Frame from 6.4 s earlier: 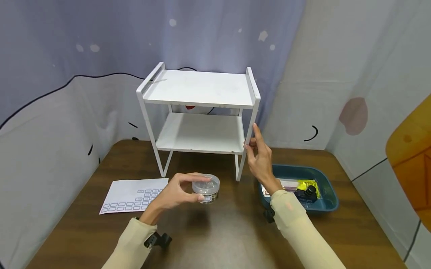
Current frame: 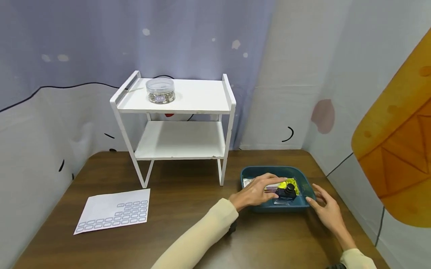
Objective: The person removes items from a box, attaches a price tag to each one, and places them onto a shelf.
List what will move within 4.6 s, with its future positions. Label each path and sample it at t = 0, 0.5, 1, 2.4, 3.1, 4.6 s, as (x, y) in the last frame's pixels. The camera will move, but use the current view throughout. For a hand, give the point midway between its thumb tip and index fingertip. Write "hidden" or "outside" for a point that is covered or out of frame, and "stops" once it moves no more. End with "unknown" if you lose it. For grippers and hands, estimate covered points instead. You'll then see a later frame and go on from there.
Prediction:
blue perfume bottle with black cap: (286, 194) (287, 193) (286, 193) (254, 191) (210, 202) (205, 205)
left hand: (280, 187) (287, 190) (286, 191) (253, 184) (210, 196) (202, 198)

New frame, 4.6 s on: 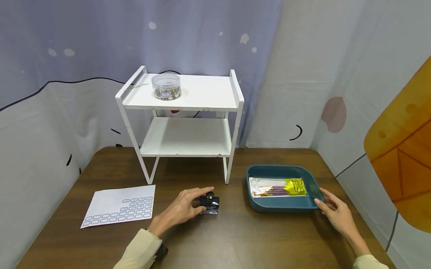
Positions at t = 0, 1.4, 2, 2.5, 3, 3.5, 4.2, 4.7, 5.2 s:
white sheet of price labels: (120, 206) (120, 206) (120, 206) (120, 206) (122, 205) (128, 202) (126, 208) (139, 221) (158, 212)
left hand: (207, 197) (142, 189) (117, 199) (106, 205) (105, 206) (114, 194) (116, 194) (128, 197) (132, 188)
right hand: (314, 193) (210, 185) (152, 208) (138, 217) (137, 223) unknown

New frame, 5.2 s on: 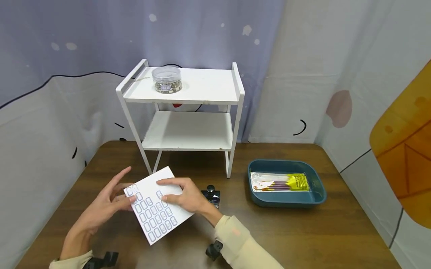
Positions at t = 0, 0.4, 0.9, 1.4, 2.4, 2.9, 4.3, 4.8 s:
white sheet of price labels: (159, 205) (167, 195) (164, 197) (159, 189) (164, 192) (165, 195) (131, 197) (117, 202)
small white price tag sticker: hidden hidden hidden hidden hidden (163, 190) (181, 184) (196, 182)
left hand: (133, 181) (136, 182) (147, 188) (146, 182) (153, 185) (153, 186) (115, 193) (108, 207)
right hand: (158, 190) (166, 182) (165, 183) (160, 184) (162, 186) (163, 189) (181, 182) (194, 181)

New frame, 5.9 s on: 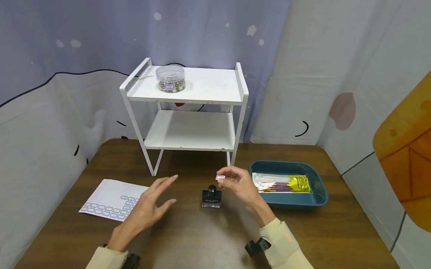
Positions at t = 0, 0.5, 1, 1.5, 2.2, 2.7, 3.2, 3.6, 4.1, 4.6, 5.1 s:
small white price tag sticker: (220, 177) (229, 181) (229, 184) (228, 182) (215, 198) (213, 201) (213, 201) (213, 202) stops
left hand: (175, 188) (208, 194) (210, 193) (208, 191) (209, 189) (210, 192) (211, 193) (210, 193) (209, 193) (208, 194) (206, 193)
right hand: (216, 177) (225, 180) (227, 183) (227, 184) (215, 193) (214, 196) (213, 197) (213, 197) (212, 197) (213, 195) (217, 189)

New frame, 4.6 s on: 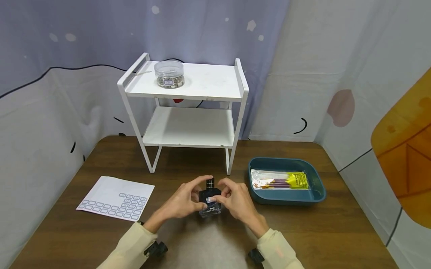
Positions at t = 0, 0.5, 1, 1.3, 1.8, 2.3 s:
blue perfume bottle with black cap: (209, 200) (208, 199) (207, 198) (206, 195) (203, 172) hidden
small white price tag sticker: (210, 200) (209, 199) (208, 198) (206, 195) (203, 172) hidden
left hand: (208, 191) (205, 190) (204, 189) (203, 186) (200, 163) unknown
right hand: (212, 192) (216, 186) (235, 145) (235, 137) (235, 134) unknown

